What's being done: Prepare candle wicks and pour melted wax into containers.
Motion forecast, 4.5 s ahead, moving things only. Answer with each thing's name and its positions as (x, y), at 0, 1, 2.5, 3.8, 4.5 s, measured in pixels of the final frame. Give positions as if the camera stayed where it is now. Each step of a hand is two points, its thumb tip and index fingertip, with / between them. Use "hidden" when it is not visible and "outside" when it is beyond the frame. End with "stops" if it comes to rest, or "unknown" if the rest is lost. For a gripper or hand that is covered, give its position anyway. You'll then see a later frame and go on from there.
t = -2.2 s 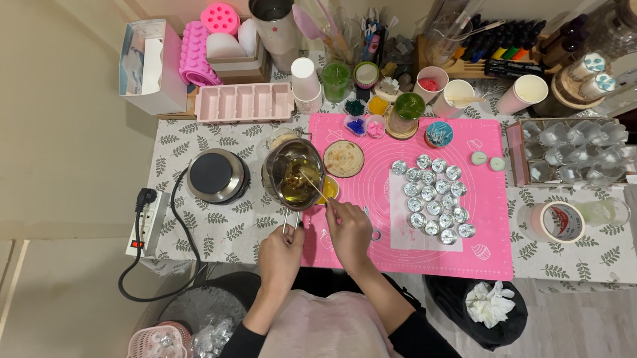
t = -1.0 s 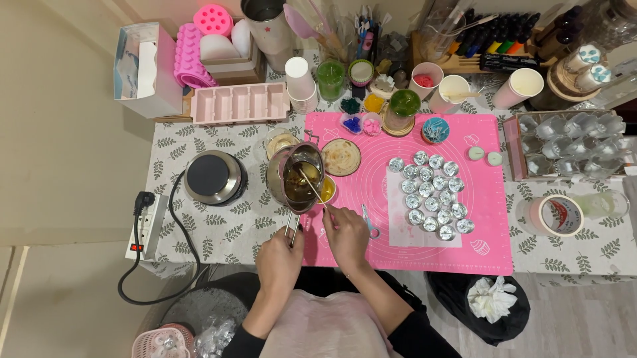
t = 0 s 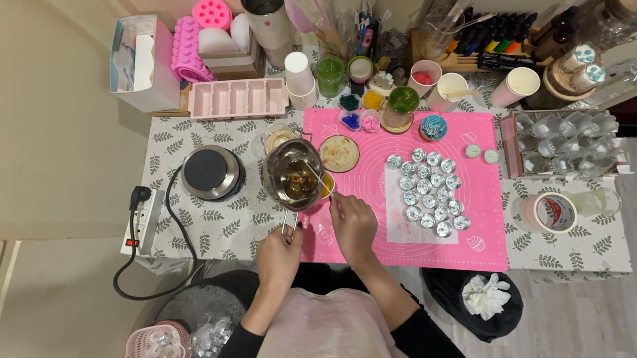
steel melting pot with wire handle: (293, 174) (296, 174) (304, 173) (310, 170) (311, 170)
wooden stir stick: (318, 179) (317, 188) (319, 190) (323, 195) (323, 195)
right hand: (333, 200)/(335, 197) (328, 212)/(331, 213) stops

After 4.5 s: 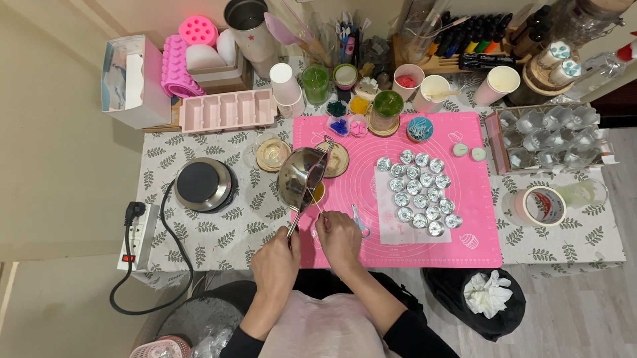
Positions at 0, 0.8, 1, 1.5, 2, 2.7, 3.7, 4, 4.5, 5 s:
steel melting pot with wire handle: (302, 177) (302, 177) (302, 176) (302, 179) (302, 178) (302, 178) (278, 176) (283, 175) (271, 181) (273, 183)
wooden stir stick: (316, 201) (316, 201) (316, 200) (315, 204) (316, 203) (316, 203) (329, 206) (324, 204) (327, 201) (332, 202)
left hand: (295, 233)/(287, 240) (296, 233)/(288, 239) (295, 233)/(288, 239) (294, 234)/(287, 239) (294, 235)/(286, 240) (293, 236)/(286, 241) (284, 233)/(283, 244) (286, 232)/(284, 241) (279, 238)/(278, 248) (281, 239)/(279, 248)
right hand: (321, 217)/(325, 220) (321, 217)/(325, 219) (321, 217)/(325, 220) (320, 218)/(324, 219) (321, 219)/(324, 220) (320, 219)/(324, 220) (344, 222)/(347, 222) (338, 216)/(342, 216) (343, 216)/(346, 216) (350, 216)/(352, 216)

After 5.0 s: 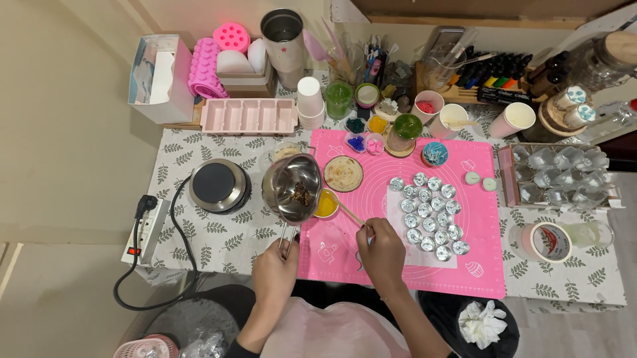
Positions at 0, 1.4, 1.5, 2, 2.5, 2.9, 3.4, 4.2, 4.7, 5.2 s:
steel melting pot with wire handle: (292, 187) (256, 150) (258, 145) (270, 134) (271, 137) (271, 139) (263, 137) (257, 137) (231, 133) (199, 171)
wooden stir stick: (347, 212) (313, 170) (295, 169) (289, 161) (296, 161) (300, 160) (277, 167) (299, 161) (294, 148) (280, 150)
left hand: (294, 243)/(290, 252) (268, 203)/(268, 213) (267, 198)/(265, 206) (269, 184)/(266, 194) (267, 187)/(261, 195) (266, 189)/(261, 198) (266, 188)/(264, 196) (266, 188)/(264, 198) (248, 180)/(255, 185) (210, 221)/(213, 228)
right hand: (364, 227)/(366, 228) (328, 195)/(327, 196) (312, 186)/(313, 188) (297, 172)/(298, 176) (306, 175)/(309, 179) (309, 173)/(312, 179) (292, 175)/(294, 176) (313, 174)/(317, 178) (301, 144)/(302, 142) (289, 148)/(291, 147)

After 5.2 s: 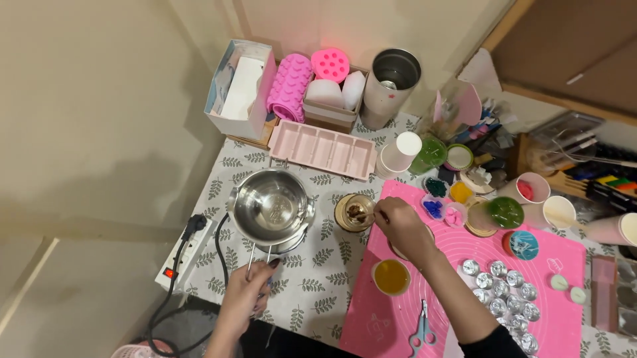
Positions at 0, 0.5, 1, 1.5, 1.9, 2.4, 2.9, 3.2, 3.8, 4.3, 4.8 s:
wooden stir stick: (366, 213) (369, 209) (368, 212) (372, 215) (371, 214) (373, 208) (373, 207) (373, 213) (373, 210) (374, 210) (385, 209)
left hand: (271, 269)/(272, 276) (266, 269)/(262, 280) (269, 270)/(267, 281) (265, 274)/(261, 278) (268, 316)/(253, 299) (364, 281)/(352, 257) (362, 273)/(350, 248) (360, 272)/(347, 249) (356, 276)/(344, 251) (359, 281)/(348, 257) (359, 283)/(348, 258)
right hand: (377, 215)/(380, 213) (377, 215)/(382, 213) (377, 217)/(381, 216) (380, 217)/(383, 215) (381, 215)/(383, 212) (381, 210)/(386, 208) (384, 210)/(388, 209) (383, 216)/(387, 214) (383, 212)/(388, 211) (382, 211)/(386, 210) (399, 217)/(403, 215)

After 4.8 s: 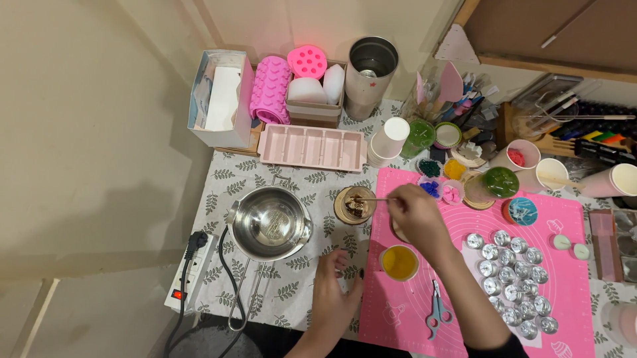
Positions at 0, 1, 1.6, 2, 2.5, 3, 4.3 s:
wooden stir stick: (374, 199) (455, 243) (527, 179) (517, 181) stops
clear plastic bag of candle wicks: hidden (580, 172) (580, 172) (580, 172) (580, 172) (586, 167) (555, 168)
left hand: (359, 277)/(344, 253) (392, 314)/(359, 259) (417, 277)/(380, 240) (473, 258)/(433, 219) (527, 236)/(506, 200) (511, 244)/(486, 204) (527, 258)/(501, 213)
right hand: (387, 205)/(390, 203) (490, 281)/(487, 279) (557, 188)/(559, 182) (592, 198)/(601, 189) (533, 181)/(532, 162) (545, 177)/(547, 166) (531, 173)/(529, 176)

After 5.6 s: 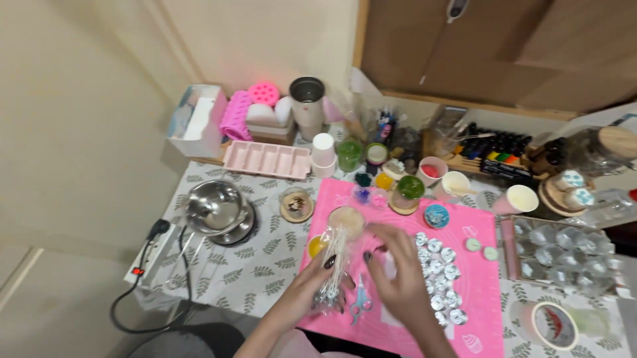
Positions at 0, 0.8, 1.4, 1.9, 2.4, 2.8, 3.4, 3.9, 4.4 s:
clear plastic bag of candle wicks: (333, 271) (282, 304) (296, 304) (391, 284) (446, 257) (487, 225) (469, 192) (483, 186) (483, 186)
single candle wick with metal tab: hidden hidden (432, 249) (429, 243) hidden hidden hidden (439, 228) (374, 226)
left hand: (328, 269)/(334, 249) (282, 330)/(302, 290) (294, 312)/(320, 278) (380, 270)/(409, 286) (431, 210)/(462, 265) (452, 205)/(457, 222) (419, 217)/(428, 224) (425, 231)/(426, 228) (360, 233)/(361, 223)
right hand: (369, 260)/(368, 229) (314, 286)/(309, 280) (452, 236)/(449, 230) (424, 257)/(415, 245) (464, 282)/(461, 262) (486, 230)/(483, 235) (466, 199)/(466, 200) (506, 208)/(497, 206) (390, 212)/(376, 202)

